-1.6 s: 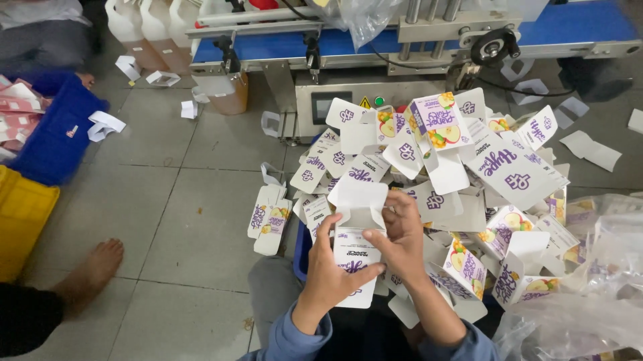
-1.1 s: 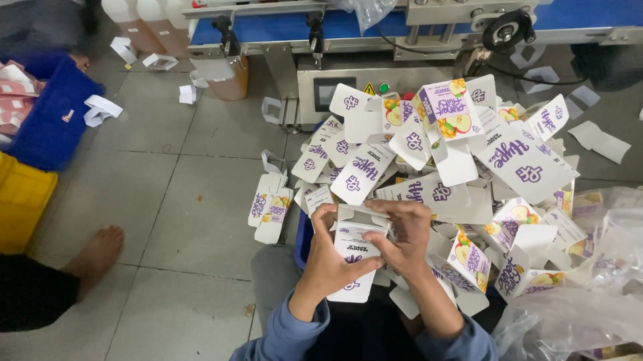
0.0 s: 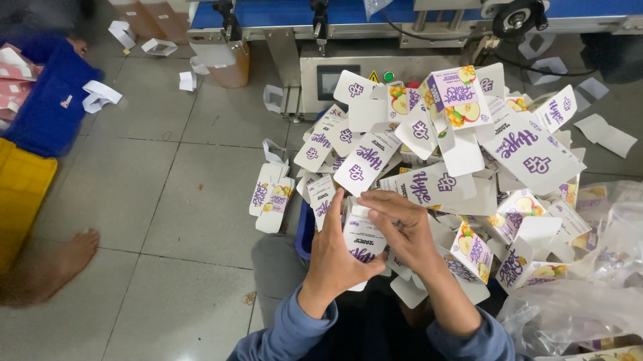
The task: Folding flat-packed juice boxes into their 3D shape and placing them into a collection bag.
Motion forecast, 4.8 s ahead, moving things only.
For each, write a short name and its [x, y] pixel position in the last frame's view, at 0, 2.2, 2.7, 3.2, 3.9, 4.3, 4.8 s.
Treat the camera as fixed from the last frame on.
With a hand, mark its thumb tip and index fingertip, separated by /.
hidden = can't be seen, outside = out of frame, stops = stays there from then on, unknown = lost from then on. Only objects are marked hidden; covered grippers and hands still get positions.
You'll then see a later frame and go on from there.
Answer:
white and purple juice box: [270, 197] [267, 191] [256, 189] [338, 234] [368, 223] [347, 239] [341, 260]
left hand: [382, 255]/[339, 192] [279, 209]/[248, 198] [283, 216]/[260, 201] [328, 250]/[330, 251] [358, 285]/[322, 200] [355, 259]/[324, 193] [333, 236]/[333, 224]

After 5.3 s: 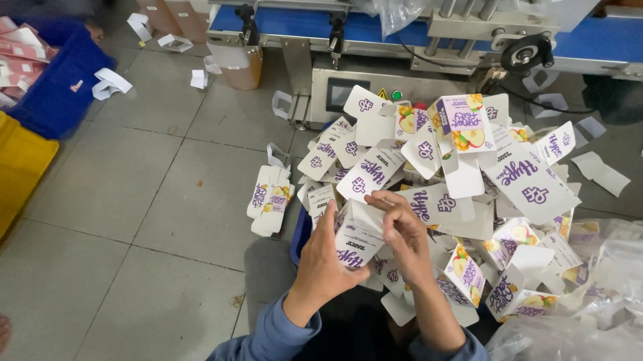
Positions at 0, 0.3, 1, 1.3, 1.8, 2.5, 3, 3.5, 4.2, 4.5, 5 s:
white and purple juice box: [270, 199] [270, 199] [270, 199] [270, 199] [270, 199] [270, 199] [267, 187] [255, 172] [363, 260] [370, 256] [375, 260]
left hand: [365, 265]/[332, 203] [362, 268]/[332, 206] [366, 274]/[333, 207] [369, 277]/[338, 210] [362, 273]/[327, 206] [277, 200]/[257, 181] [287, 206]/[253, 190] [281, 202]/[238, 178] [350, 282]/[355, 258] [354, 269]/[333, 212] [376, 315]/[349, 232]
right hand: [381, 232]/[387, 235] [372, 225]/[369, 205] [368, 241]/[357, 210] [367, 244]/[351, 216] [396, 263]/[408, 205] unknown

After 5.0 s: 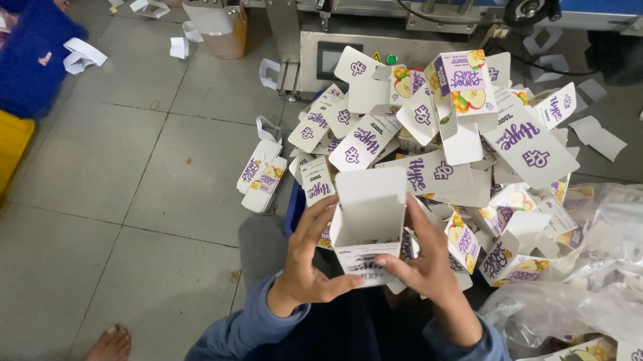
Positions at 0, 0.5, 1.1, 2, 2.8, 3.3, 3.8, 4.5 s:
white and purple juice box: [370, 231] [358, 245] [367, 233] [360, 226] [346, 227] [341, 228] [346, 235] [402, 265]
left hand: [372, 285]/[343, 203] [361, 248]/[350, 238] [348, 233]/[358, 222] [369, 242]/[333, 197] [361, 249]/[335, 185] [358, 249]/[332, 180] [361, 254]/[333, 186] [381, 285]/[381, 219]
right hand: [373, 258]/[404, 193] [370, 245]/[372, 245] [372, 232]/[376, 235] [361, 240]/[372, 225] [361, 216]/[346, 197] [364, 219]/[343, 198] [355, 233]/[346, 209] [356, 229]/[337, 164]

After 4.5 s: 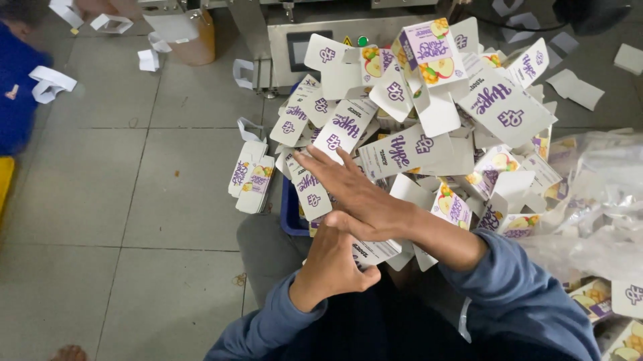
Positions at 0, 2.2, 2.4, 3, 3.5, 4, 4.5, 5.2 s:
white and purple juice box: [251, 176] [251, 163] [253, 163] [237, 156] [290, 192] [336, 234] [355, 198] [357, 239]
left hand: [369, 270]/[360, 205] [266, 187]/[228, 165] [264, 186]/[228, 162] [262, 180]/[216, 150] [286, 238]/[301, 188] [312, 223]/[336, 221] [356, 239]/[308, 168] [348, 231]/[345, 213]

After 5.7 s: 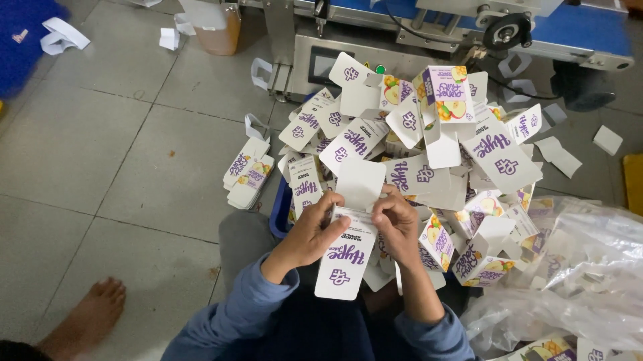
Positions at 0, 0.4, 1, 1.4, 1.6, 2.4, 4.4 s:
white and purple juice box: [351, 233] [353, 220] [351, 209] [346, 210] [344, 208] [353, 246] hidden
left hand: [348, 220]/[345, 214] [368, 245]/[347, 193] [357, 229]/[333, 172] [355, 230]/[331, 168] [354, 230]/[328, 164] [359, 269]/[332, 202] [263, 187]/[230, 157]
right hand: [374, 214]/[375, 217] [368, 219]/[406, 180] [369, 209]/[366, 204] [354, 196]/[349, 180] [356, 200]/[344, 183] [351, 255]/[345, 233] [499, 258]/[520, 249]

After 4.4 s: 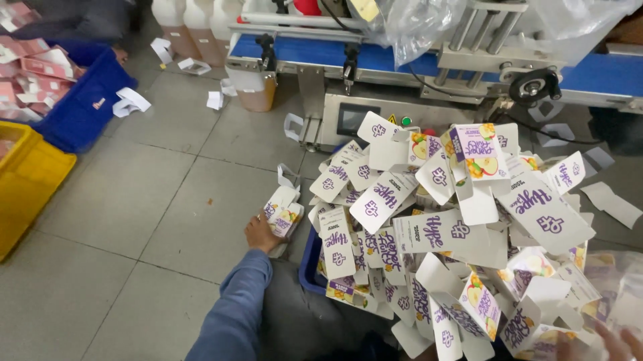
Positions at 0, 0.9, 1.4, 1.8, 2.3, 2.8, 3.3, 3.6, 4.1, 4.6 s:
white and purple juice box: [282, 214] [370, 281] [428, 282] [415, 281] [473, 288] [443, 291] [435, 298] [428, 285] [435, 299] [436, 302]
left hand: [290, 239]/[260, 209] [364, 312]/[363, 301] [421, 283]/[403, 307] [409, 255]/[403, 227] [466, 350]/[433, 243] [444, 307]/[437, 264] [431, 287]/[424, 248] [453, 319]/[399, 236] [447, 330]/[413, 246] [453, 333]/[412, 237]
right hand: [556, 331]/[582, 321] [382, 316]/[389, 284] [438, 292]/[440, 275] [480, 294]/[491, 272] [473, 315]/[527, 253] [472, 290]/[460, 277] [441, 287]/[479, 276] [436, 288]/[444, 274] [449, 280]/[446, 264] [435, 294]/[435, 267]

